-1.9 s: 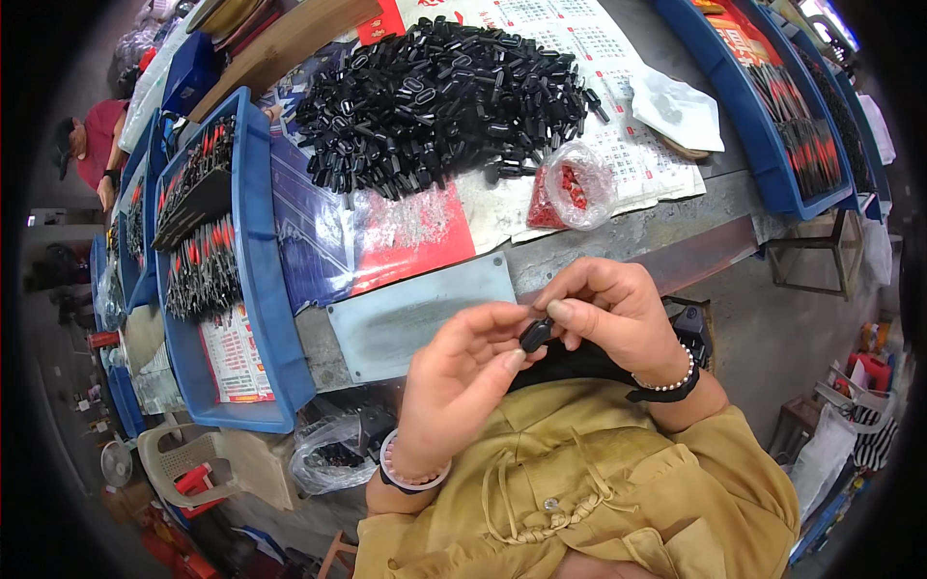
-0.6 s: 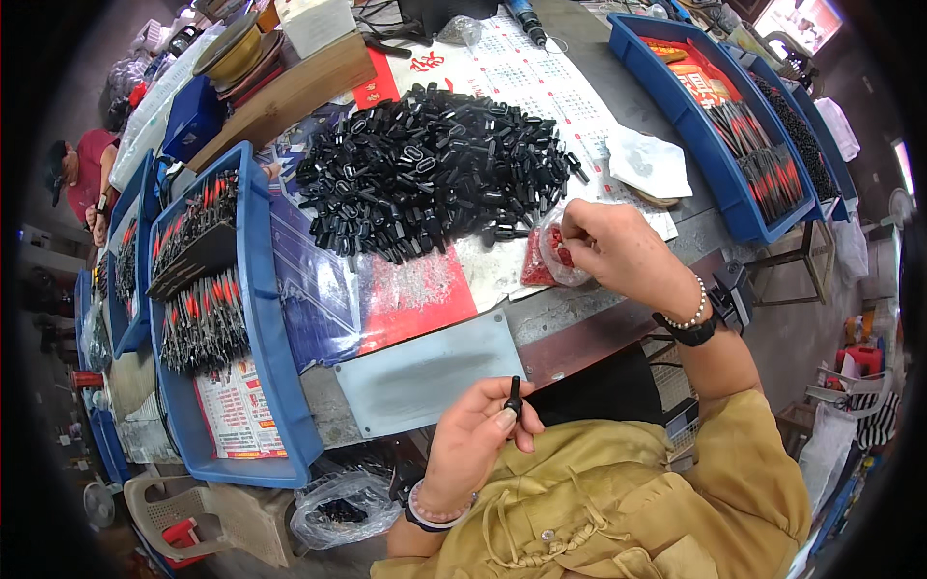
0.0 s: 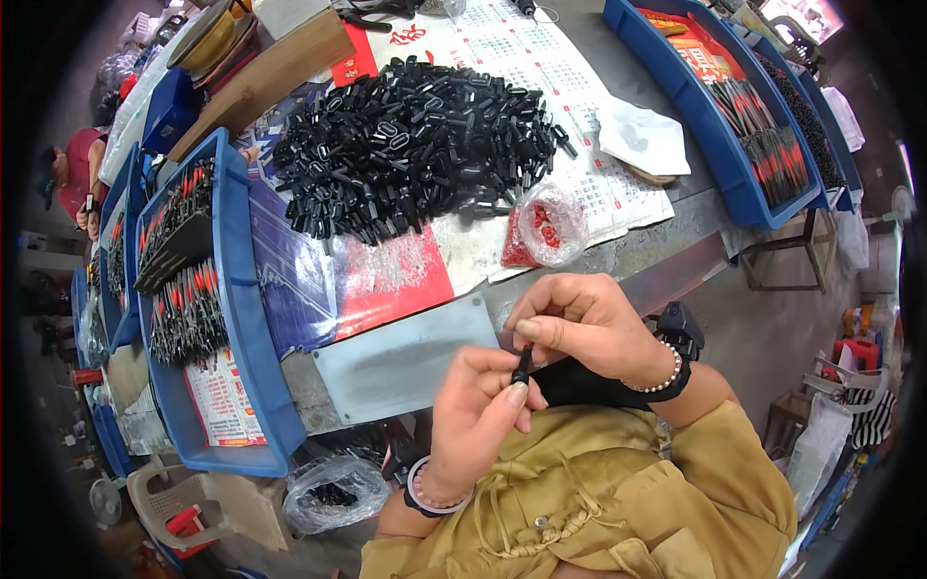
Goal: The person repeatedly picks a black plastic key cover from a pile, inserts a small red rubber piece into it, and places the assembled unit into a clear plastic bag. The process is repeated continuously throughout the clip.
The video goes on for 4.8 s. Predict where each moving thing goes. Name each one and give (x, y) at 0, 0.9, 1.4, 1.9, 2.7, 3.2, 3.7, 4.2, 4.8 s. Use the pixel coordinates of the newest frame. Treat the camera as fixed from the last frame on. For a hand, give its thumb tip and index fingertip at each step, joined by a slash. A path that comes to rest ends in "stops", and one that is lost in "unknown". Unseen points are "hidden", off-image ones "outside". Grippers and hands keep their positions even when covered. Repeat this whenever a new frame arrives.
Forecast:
black plastic key cover: (521, 369) (527, 390) (527, 392) (527, 401) (517, 387) (508, 383) (498, 386) (507, 401) (500, 394)
small red rubber ring: (526, 343) (535, 367) (534, 366) (530, 368) (522, 370) (508, 384) hidden hidden (506, 385)
left hand: (515, 383)/(509, 363) (530, 410)/(516, 361) (528, 414)/(514, 370) (532, 417)/(516, 370) (514, 403)/(501, 365) (501, 394)/(482, 369) (489, 393)/(479, 365) (494, 384)/(502, 341) (475, 367)/(509, 327)
right hand: (529, 322)/(516, 324) (538, 384)/(545, 368) (540, 368)/(545, 356) (538, 392)/(536, 374) (542, 379)/(541, 363) (524, 393)/(527, 388) (523, 388)/(512, 378) (511, 373)/(499, 371) (516, 367)/(504, 365)

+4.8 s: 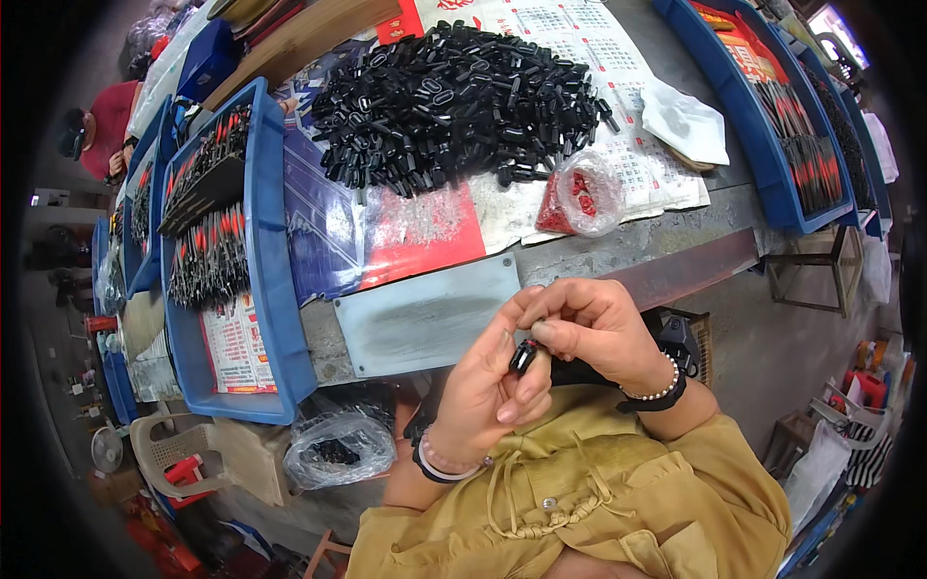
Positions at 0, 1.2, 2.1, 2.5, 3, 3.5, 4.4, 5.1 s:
black plastic key cover: (521, 358) hidden hidden hidden hidden hidden (515, 364) (509, 379)
black plastic key cover: hidden (352, 178) (560, 356) (535, 365) (523, 362) (532, 353) (545, 340) (540, 353)
small red rubber ring: hidden hidden hidden hidden hidden (592, 185) (554, 311) (551, 327)
left hand: (500, 326)/(538, 291) (354, 189)/(350, 168) (563, 371)/(554, 337) (536, 381)/(541, 354) (524, 381)/(533, 350) (534, 374)/(543, 341) (545, 368)/(531, 336) (542, 376)/(526, 349)
right hand: (541, 331)/(529, 328) (565, 373)/(560, 365) (579, 345)/(571, 338) (612, 213)/(607, 205) (596, 199)/(600, 195) (612, 195)/(606, 184) (562, 301)/(552, 303) (562, 323)/(550, 320)

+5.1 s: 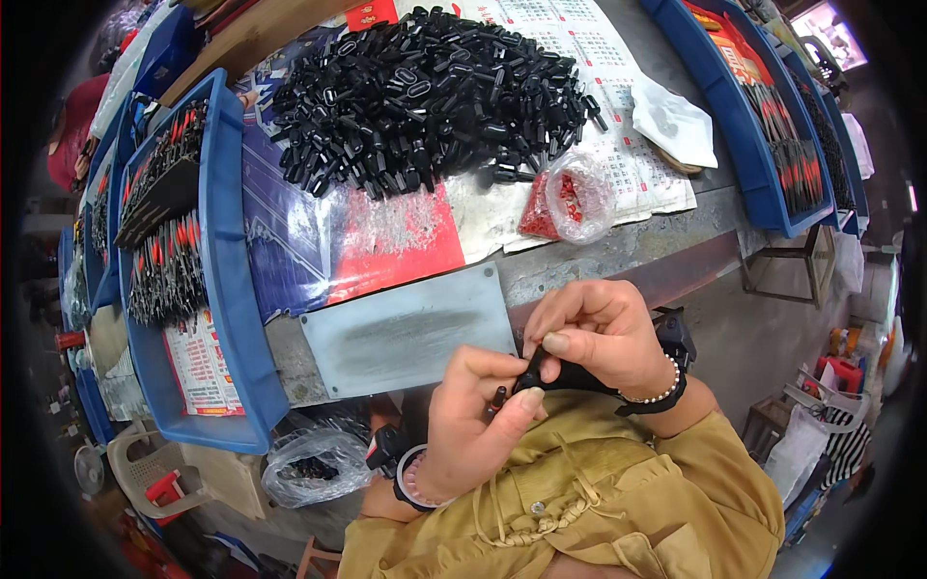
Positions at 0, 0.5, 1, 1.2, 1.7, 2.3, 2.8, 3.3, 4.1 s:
black plastic key cover: (497, 400) (504, 407) (512, 411) (507, 411) (499, 411) hidden hidden hidden hidden
black plastic key cover: (530, 372) (529, 385) (535, 382) (540, 380) (527, 383) (485, 394) hidden hidden hidden
black plastic key cover: hidden hidden hidden hidden hidden hidden hidden (306, 191) (547, 368)
small red rubber ring: (542, 345) (537, 364) (539, 365) (544, 366) (528, 382) hidden hidden hidden hidden
left hand: (532, 395)/(513, 366) (537, 401)/(517, 368) (543, 405)/(517, 365) (540, 405)/(516, 367) (530, 408)/(506, 375) (530, 394)/(509, 316) (341, 210)/(335, 182) (322, 193)/(303, 189) (514, 364)/(527, 350)
right hand: (554, 341)/(541, 337) (548, 368)/(544, 359) (543, 377)/(556, 368) (556, 375)/(561, 363) (545, 388)/(548, 382) (508, 380)/(500, 370) (539, 374)/(531, 365) (565, 377)/(559, 368) (565, 336)/(557, 334)

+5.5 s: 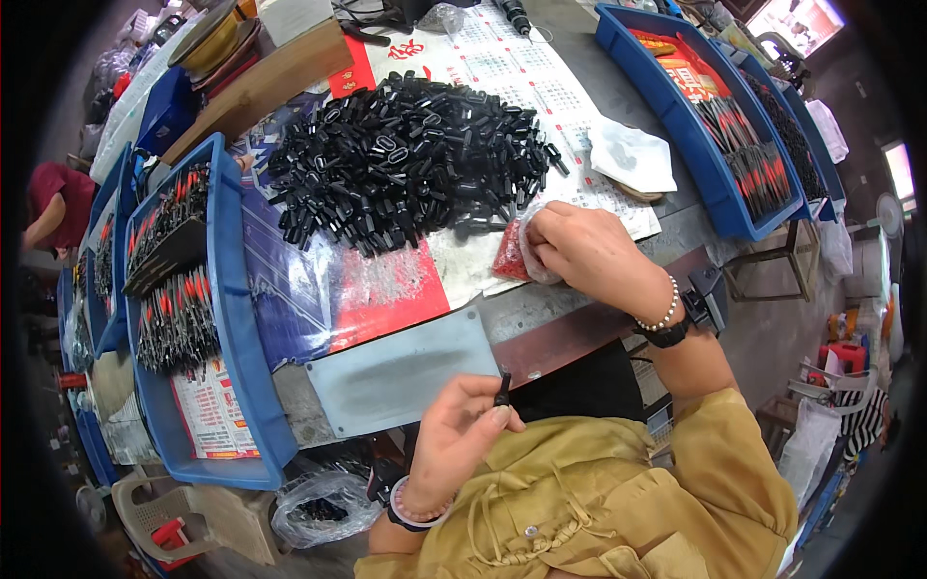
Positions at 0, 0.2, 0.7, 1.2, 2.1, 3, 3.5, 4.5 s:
black plastic key cover: (503, 392) (503, 391) (513, 391) (522, 384) (526, 408) (524, 394) (518, 397) (491, 413)
small red rubber ring: hidden hidden (544, 228) (524, 360) (522, 385) (523, 380) (518, 391) hidden
left hand: (503, 409)/(504, 386) (501, 413)/(504, 387) (512, 404)/(516, 382) (520, 406)/(516, 384) (535, 425)/(509, 382) (528, 419)/(505, 385) (521, 421)/(495, 392) (516, 399)/(507, 370)
right hand: (546, 244)/(550, 238) (557, 244)/(565, 236) (557, 227)/(558, 225) (527, 344)/(518, 348) (523, 399)/(532, 382) (524, 395)/(536, 377) (530, 396)/(533, 389) (517, 373)/(514, 360)

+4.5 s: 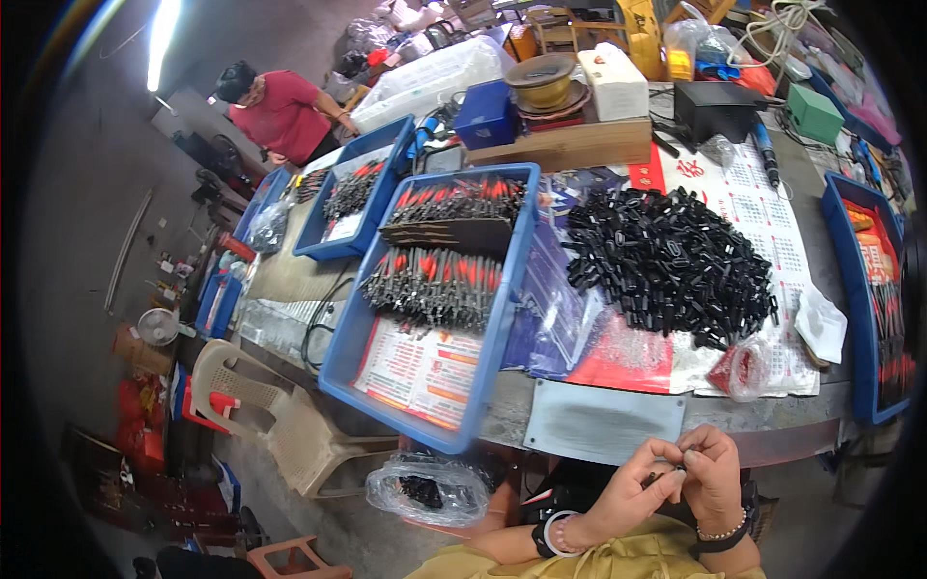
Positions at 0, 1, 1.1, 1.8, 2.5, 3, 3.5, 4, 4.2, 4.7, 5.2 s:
black plastic key cover: (652, 479) (675, 467) (673, 468) (581, 368) hidden hidden hidden hidden hidden hidden hidden
black plastic key cover: hidden hidden hidden hidden (580, 315) (714, 450) (690, 493) (657, 467) (661, 472) (670, 467) (684, 464)
small red rubber ring: hidden hidden hidden hidden hidden hidden hidden hidden hidden (744, 364) (718, 413)
left hand: (676, 475)/(680, 453) (673, 476)/(672, 433) (677, 474)/(674, 430) (599, 316)/(607, 313) (578, 323)/(563, 324) (694, 474)/(695, 457) (687, 507)/(705, 480) (657, 463)/(661, 463) (661, 471)/(664, 466) (665, 469)/(674, 462) (680, 472)/(681, 461)
right hand: (688, 456)/(689, 447) (689, 442)/(683, 446) (685, 448)/(679, 452) (698, 461)/(690, 460) (693, 488)/(687, 483) (712, 458)/(703, 434) (711, 491)/(696, 456) (745, 373)/(745, 374) (746, 374)/(752, 370) (753, 372)/(750, 360) (728, 412)/(722, 413)

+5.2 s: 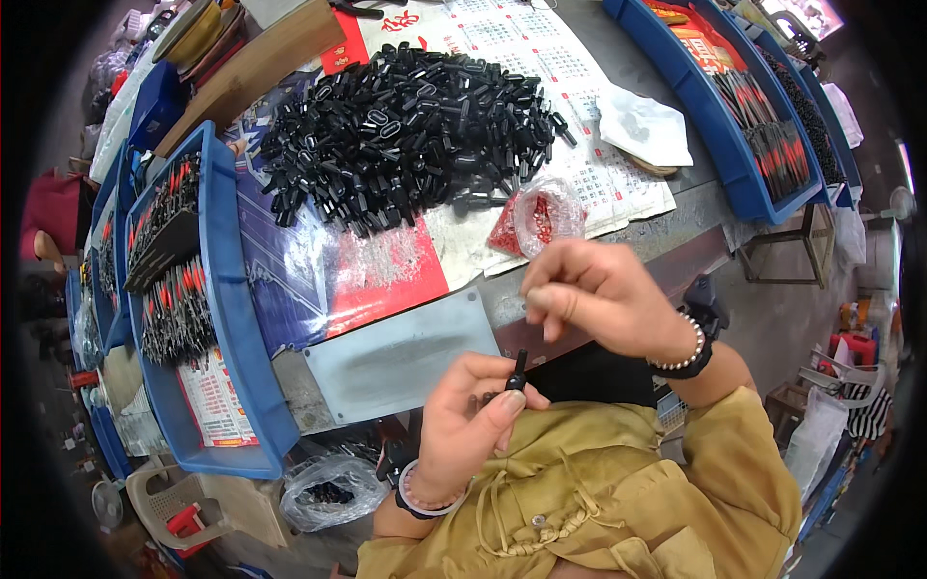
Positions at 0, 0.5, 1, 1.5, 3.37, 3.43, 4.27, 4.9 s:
black plastic key cover: (517, 375) (515, 383) (519, 395) (506, 381) (478, 385) (474, 384) (400, 389) hidden
small red rubber ring: (526, 298) (518, 362) (519, 374) (505, 365) hidden hidden hidden hidden
left hand: (515, 389)/(513, 370) (516, 398)/(501, 383) (526, 419)/(504, 374) (509, 408)/(491, 378) (454, 383)/(478, 359) (451, 377)/(479, 352) (376, 339)/(404, 313) (291, 205)/(282, 202)
right hand: (540, 293)/(534, 294) (528, 361)/(518, 355) (527, 388)/(524, 376) (520, 376)/(519, 364) (491, 365)/(475, 359) (491, 358)/(473, 352) (523, 339)/(511, 335) (563, 374)/(555, 372)

